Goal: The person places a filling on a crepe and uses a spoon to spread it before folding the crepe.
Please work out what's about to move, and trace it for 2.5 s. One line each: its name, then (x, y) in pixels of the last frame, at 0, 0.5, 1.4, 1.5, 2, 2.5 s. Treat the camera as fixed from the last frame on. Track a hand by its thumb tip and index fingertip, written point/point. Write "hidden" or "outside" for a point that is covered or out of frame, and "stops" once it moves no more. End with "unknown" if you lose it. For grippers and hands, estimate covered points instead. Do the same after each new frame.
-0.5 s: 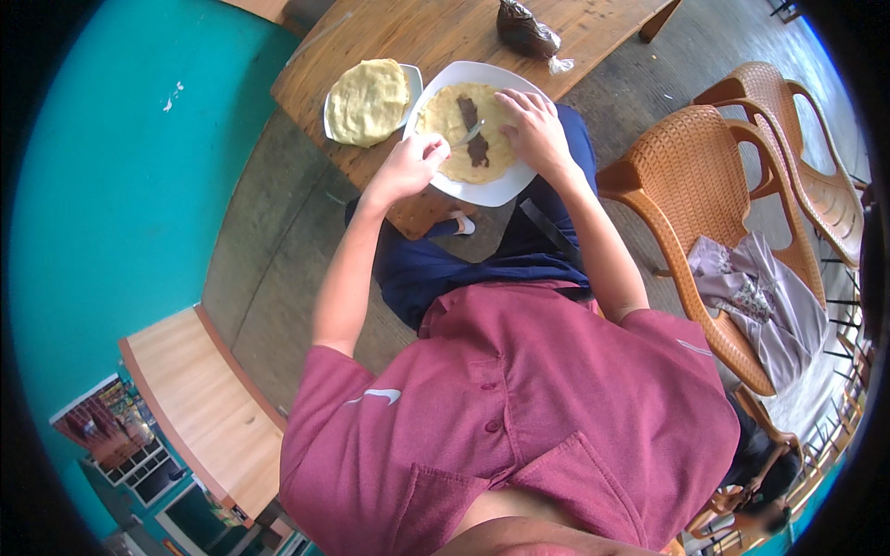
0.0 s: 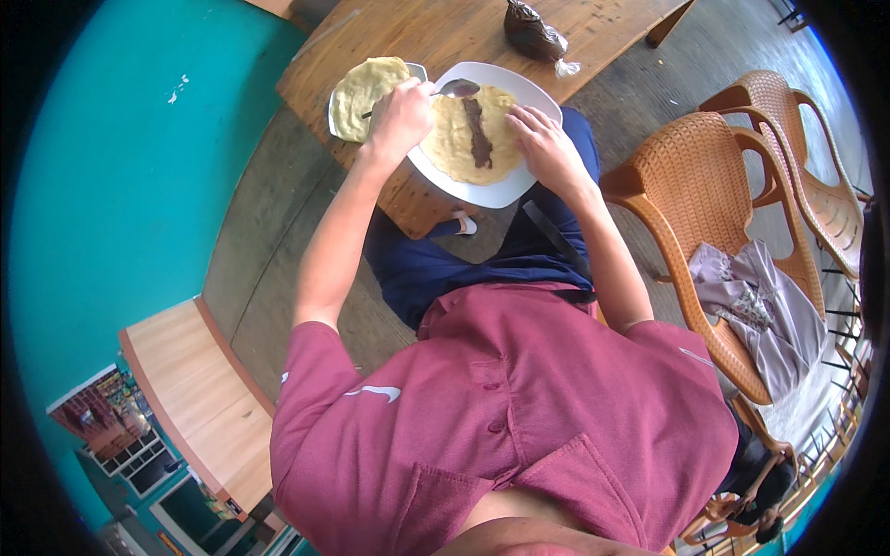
metal spoon: (451, 90) (477, 108) (456, 118) (465, 119) (454, 136) (455, 143)
left hand: (426, 96)/(430, 93) (468, 89)/(466, 86) (436, 119)/(434, 118) (444, 120)/(444, 124) (439, 162)/(445, 140) (455, 179)/(445, 160)

